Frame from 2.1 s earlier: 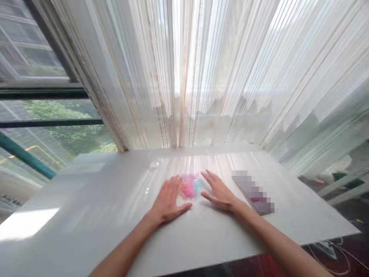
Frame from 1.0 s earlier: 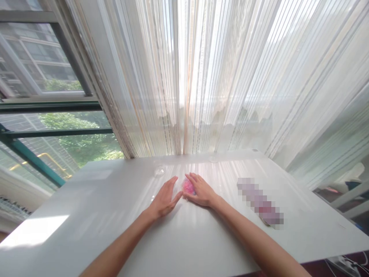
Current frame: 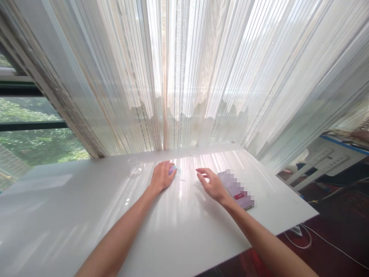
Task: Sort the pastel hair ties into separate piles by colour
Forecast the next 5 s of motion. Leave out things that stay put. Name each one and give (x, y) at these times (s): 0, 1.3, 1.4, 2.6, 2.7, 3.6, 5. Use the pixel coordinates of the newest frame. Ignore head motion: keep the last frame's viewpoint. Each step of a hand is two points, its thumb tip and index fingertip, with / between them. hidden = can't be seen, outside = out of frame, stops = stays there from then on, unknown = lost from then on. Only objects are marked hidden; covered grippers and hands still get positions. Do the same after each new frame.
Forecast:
pile of mixed pastel hair ties: (172, 170) (168, 171) (168, 171) (168, 170) (169, 170) (170, 170) (165, 170)
left hand: (175, 170)/(174, 166) (162, 186)/(162, 185) (161, 185)/(163, 184) (160, 164)/(162, 164) (163, 165)/(164, 164) (166, 170)/(170, 164) (156, 169)/(160, 168)
right hand: (198, 174)/(195, 171) (179, 182)/(177, 184) (177, 181)/(175, 181) (173, 178)/(174, 168) (174, 174)/(172, 168) (175, 176)/(175, 168) (168, 171)/(167, 166)

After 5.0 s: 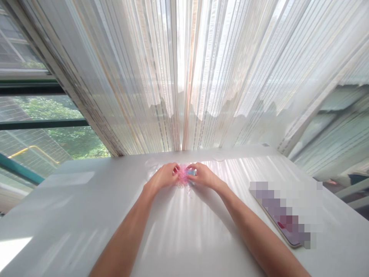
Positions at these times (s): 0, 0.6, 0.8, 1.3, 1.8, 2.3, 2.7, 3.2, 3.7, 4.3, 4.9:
left hand: (175, 174)/(178, 173) (184, 164)/(188, 166) (179, 159)/(182, 159) (174, 156)/(180, 160) (182, 181)/(177, 167) (170, 187)/(171, 183) (179, 174)/(179, 171) (181, 171)/(185, 169) (186, 169)/(184, 162) (182, 181)/(184, 171) (174, 167)/(179, 164)
right hand: (188, 177)/(186, 171) (192, 165)/(187, 164) (193, 163)/(188, 161) (189, 165)/(184, 165) (188, 186)/(190, 167) (191, 184)/(192, 173) (195, 175)/(193, 171) (194, 187)/(194, 181) (197, 176)/(194, 176) stops

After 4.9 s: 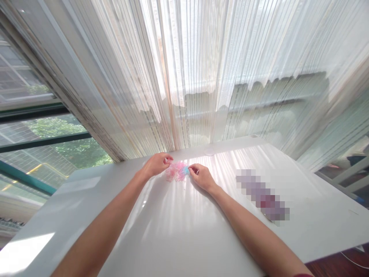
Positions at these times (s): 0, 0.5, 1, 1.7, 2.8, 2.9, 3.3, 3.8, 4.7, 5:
left hand: (168, 164)/(172, 162) (179, 167)/(181, 164) (173, 166)/(177, 166) (176, 165)/(178, 166) (184, 176)/(181, 163) (184, 174)/(181, 162) (187, 177)/(184, 161) (185, 171)/(184, 160) (176, 163)/(179, 163) (174, 164)/(177, 164)
right hand: (190, 170)/(187, 171) (191, 168)/(189, 170) (193, 166)/(190, 168) (192, 167)/(190, 169) (192, 167)/(190, 168) (194, 166)/(192, 166) stops

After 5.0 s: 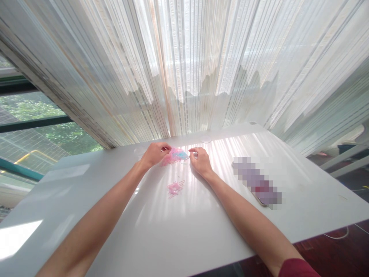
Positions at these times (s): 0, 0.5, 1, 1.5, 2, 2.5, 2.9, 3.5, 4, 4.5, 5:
small clump of pink hair ties: (175, 189) (175, 189) (175, 189) (175, 189) (176, 203) (178, 202) (177, 211) (180, 215) stops
left hand: (168, 151)/(171, 151) (167, 155)/(172, 156) (166, 158)/(167, 157) (172, 195)/(173, 186) (172, 200)/(173, 199) (175, 207)/(176, 194) (175, 216)/(177, 205) (176, 219)/(174, 212) (180, 172)/(179, 175) (169, 208)/(171, 208) (168, 222)/(172, 213)
right hand: (192, 154)/(188, 152) (188, 161)/(186, 160) (191, 160)/(185, 159) (184, 176)/(182, 175) (179, 203)/(178, 203) (185, 191)/(182, 192) (189, 201)/(184, 202) (186, 214)/(186, 209) (190, 187)/(192, 190) (186, 205)/(184, 206) (182, 215)/(182, 210)

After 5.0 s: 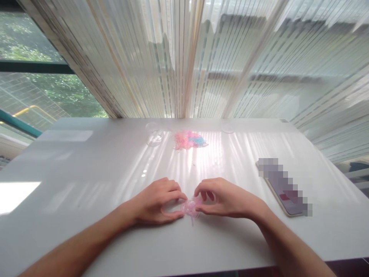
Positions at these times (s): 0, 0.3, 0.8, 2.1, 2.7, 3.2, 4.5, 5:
single pale pink hair tie: hidden hidden hidden (184, 186) (183, 184) (184, 183) (151, 166) (141, 170)
left hand: (180, 212)/(185, 204) (182, 206)/(182, 205) (181, 204)/(183, 202) (177, 188)/(181, 188) (179, 188)/(181, 184) (178, 186)/(180, 187) (149, 166)/(148, 167) (137, 170)/(136, 170)
right hand: (198, 210)/(198, 203) (191, 212)/(194, 208) (192, 199)/(191, 202) (189, 188)/(186, 188) (188, 186)/(187, 184) (188, 189)/(186, 185) (197, 174)/(195, 174) (196, 170)/(196, 171)

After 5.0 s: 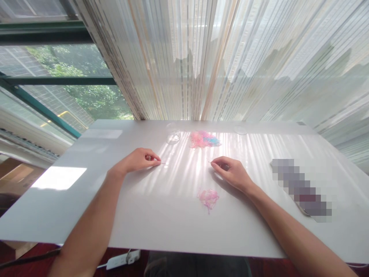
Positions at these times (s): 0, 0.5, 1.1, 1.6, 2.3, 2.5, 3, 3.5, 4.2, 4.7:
single pale pink hair tie: hidden hidden hidden hidden hidden hidden (199, 188) (204, 178) (204, 174) (204, 175)
left hand: (161, 163)/(158, 163) (160, 163)/(157, 164) (161, 163)/(156, 165) (163, 160)/(161, 161) (193, 194)/(200, 190) (196, 191)/(201, 191) (197, 188)/(197, 190) (199, 179)/(200, 180) (197, 177)/(199, 177) (197, 177)/(200, 176)
right hand: (212, 165)/(212, 167) (212, 166)/(211, 168) (213, 166)/(211, 168) (215, 168)/(212, 170) (213, 178)/(216, 183) (212, 180)/(215, 185) (211, 179)/(213, 184) (208, 181)/(207, 184) (211, 178)/(207, 178) (210, 177)/(208, 179)

